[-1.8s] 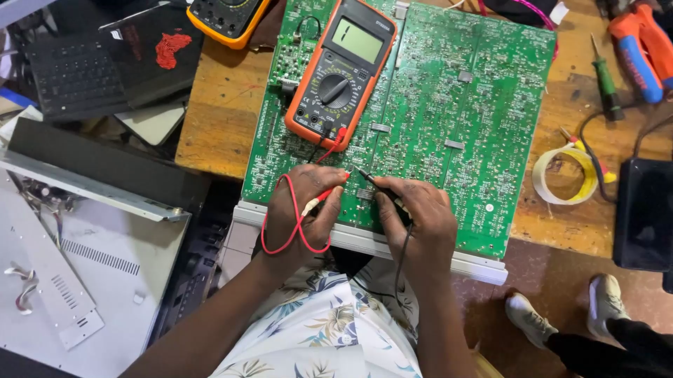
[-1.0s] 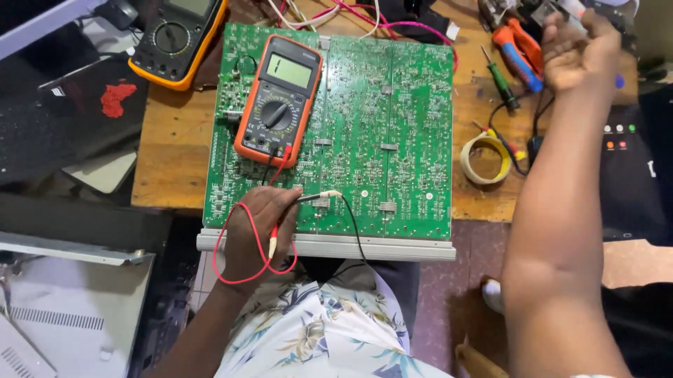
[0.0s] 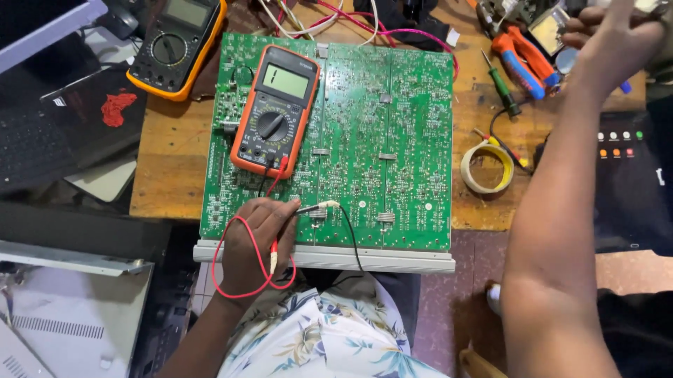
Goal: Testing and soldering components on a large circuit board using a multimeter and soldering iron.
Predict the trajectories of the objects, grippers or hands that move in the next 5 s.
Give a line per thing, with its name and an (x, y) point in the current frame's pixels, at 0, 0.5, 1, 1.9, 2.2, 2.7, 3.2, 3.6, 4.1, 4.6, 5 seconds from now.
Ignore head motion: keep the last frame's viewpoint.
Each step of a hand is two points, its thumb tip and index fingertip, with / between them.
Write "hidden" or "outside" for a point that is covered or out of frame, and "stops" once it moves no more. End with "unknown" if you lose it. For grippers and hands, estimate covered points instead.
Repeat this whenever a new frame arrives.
red multimeter probe: (274, 246) (275, 246) (276, 245) (273, 249) (252, 240) (275, 249) (276, 247) (276, 246) (257, 225) (253, 188) (267, 207)
black multimeter probe: (310, 208) (310, 208) (312, 207) (308, 211) (286, 229) (305, 223) stops
white soldering iron: (631, 6) (577, 146) (441, 213) (452, 131) (435, 219) (420, 213) stops
left hand: (296, 215)/(299, 202) (296, 215)/(298, 202) (297, 215)/(303, 203) (294, 216)/(298, 204) (269, 223)/(280, 220) (285, 225)/(296, 219) (285, 222)/(295, 218) (287, 221)/(296, 217) (284, 234)/(287, 195) (164, 155)/(161, 125) (334, 206)/(345, 203)
right hand: outside/(602, 23) (631, 110)/(596, 137) (455, 163)/(439, 192) (493, 150)/(466, 119) (439, 216)/(444, 211) (422, 209)/(427, 206) (425, 207)/(431, 206) (426, 201)/(431, 204) (431, 198)/(433, 212) (434, 199)/(433, 210) (433, 200)/(429, 214)

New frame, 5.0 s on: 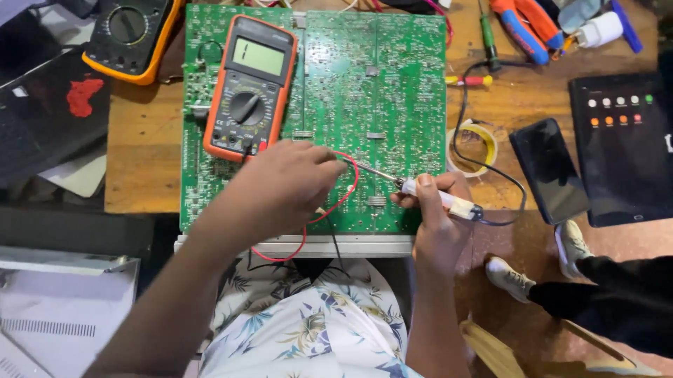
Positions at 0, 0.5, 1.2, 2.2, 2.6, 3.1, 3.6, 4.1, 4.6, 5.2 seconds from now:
red multimeter probe: (227, 202) (229, 234) stops
white soldering iron: (413, 188) (413, 187) (441, 181) (438, 177) (440, 177) (441, 178) (433, 179) (436, 180) (432, 177) (418, 178)
white spool of solder wire: hidden hidden hidden hidden hidden hidden (276, 190) (316, 168) (304, 172) hidden
left hand: (320, 188)/(331, 185) (284, 202)/(299, 189) (240, 35)/(235, 26) (321, 165)/(324, 166) (319, 153)/(320, 160) (275, 187)/(283, 186) (276, 187)/(307, 171) (295, 160)/(335, 135) (319, 163)/(330, 160) (319, 143)/(320, 156)
right hand: (424, 177)/(421, 193) (424, 174)/(422, 191) (457, 175)/(445, 171) (449, 180)/(446, 165) (453, 181)/(448, 164) (449, 181)/(445, 165) (445, 182)/(439, 169) (447, 182)/(440, 170) (428, 182)/(439, 163) (413, 171)/(423, 169)

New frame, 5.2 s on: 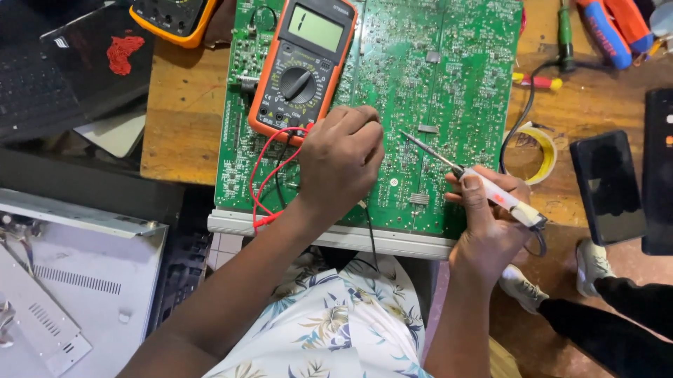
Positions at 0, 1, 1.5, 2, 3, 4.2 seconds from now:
right hand: (471, 171)/(480, 171) (467, 174)/(473, 173) (470, 172)/(477, 171) (455, 179)/(470, 174) (457, 184)/(471, 178) (471, 167)/(467, 173)

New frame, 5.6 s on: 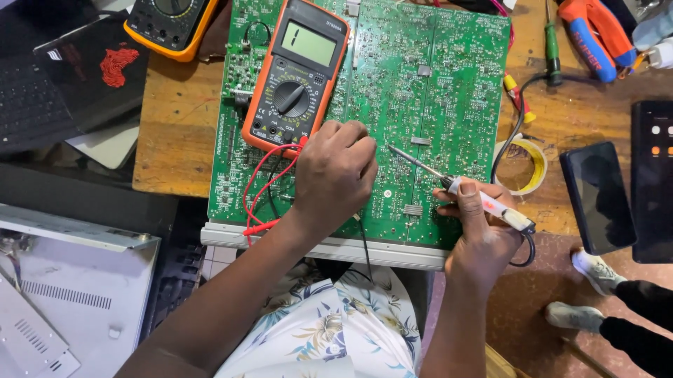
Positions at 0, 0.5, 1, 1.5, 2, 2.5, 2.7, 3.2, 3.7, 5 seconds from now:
right hand: (467, 180)/(462, 187) (466, 181)/(461, 190) (473, 182)/(469, 191) (469, 181)/(465, 190) (467, 180)/(459, 198) (469, 180)/(464, 193) (481, 183)/(475, 194) (476, 183)/(470, 197) stops

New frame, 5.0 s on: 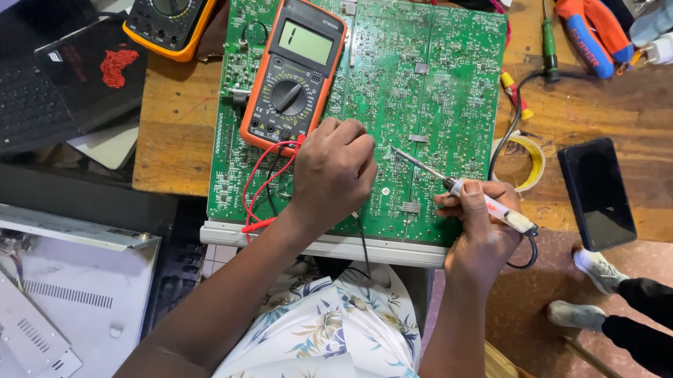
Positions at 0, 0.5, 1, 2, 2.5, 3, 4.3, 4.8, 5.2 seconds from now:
white soldering iron: (464, 190) (462, 190) (463, 190) (463, 190) (482, 193) (483, 195) (470, 208) (471, 206) (475, 204)
right hand: (471, 180)/(467, 190) (469, 181)/(466, 189) (470, 181)/(469, 188) (470, 182)/(468, 187) (497, 187)/(491, 191) (493, 188)/(489, 192) (466, 203)/(476, 202) (463, 202)/(475, 202) (471, 200)/(481, 199)

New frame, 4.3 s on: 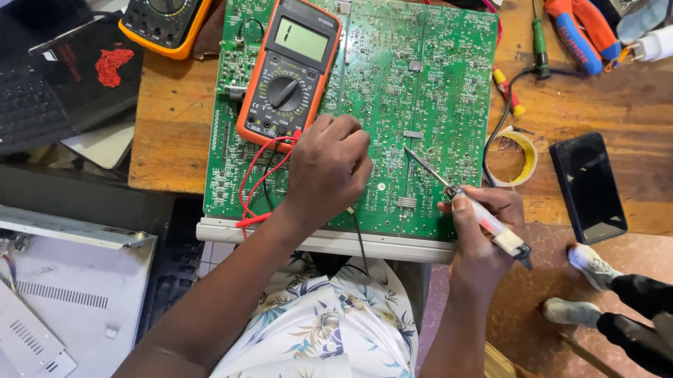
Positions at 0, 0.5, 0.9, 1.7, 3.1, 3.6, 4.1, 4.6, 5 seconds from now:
white soldering iron: (465, 202) (465, 200) (469, 198) (490, 143) (490, 144) (484, 184) (473, 198) stops
left hand: (360, 147)/(359, 158) (359, 147)/(360, 156) (359, 147)/(360, 156) (371, 141)/(367, 155) (371, 169)/(376, 175) stops
right hand: (461, 197)/(470, 196) (458, 196)/(469, 196) (465, 194)/(475, 193) (500, 135)/(491, 156) (503, 126)/(493, 145) (501, 172)/(488, 187) (476, 192)/(477, 189) (471, 193)/(478, 188) (467, 193)/(474, 190)

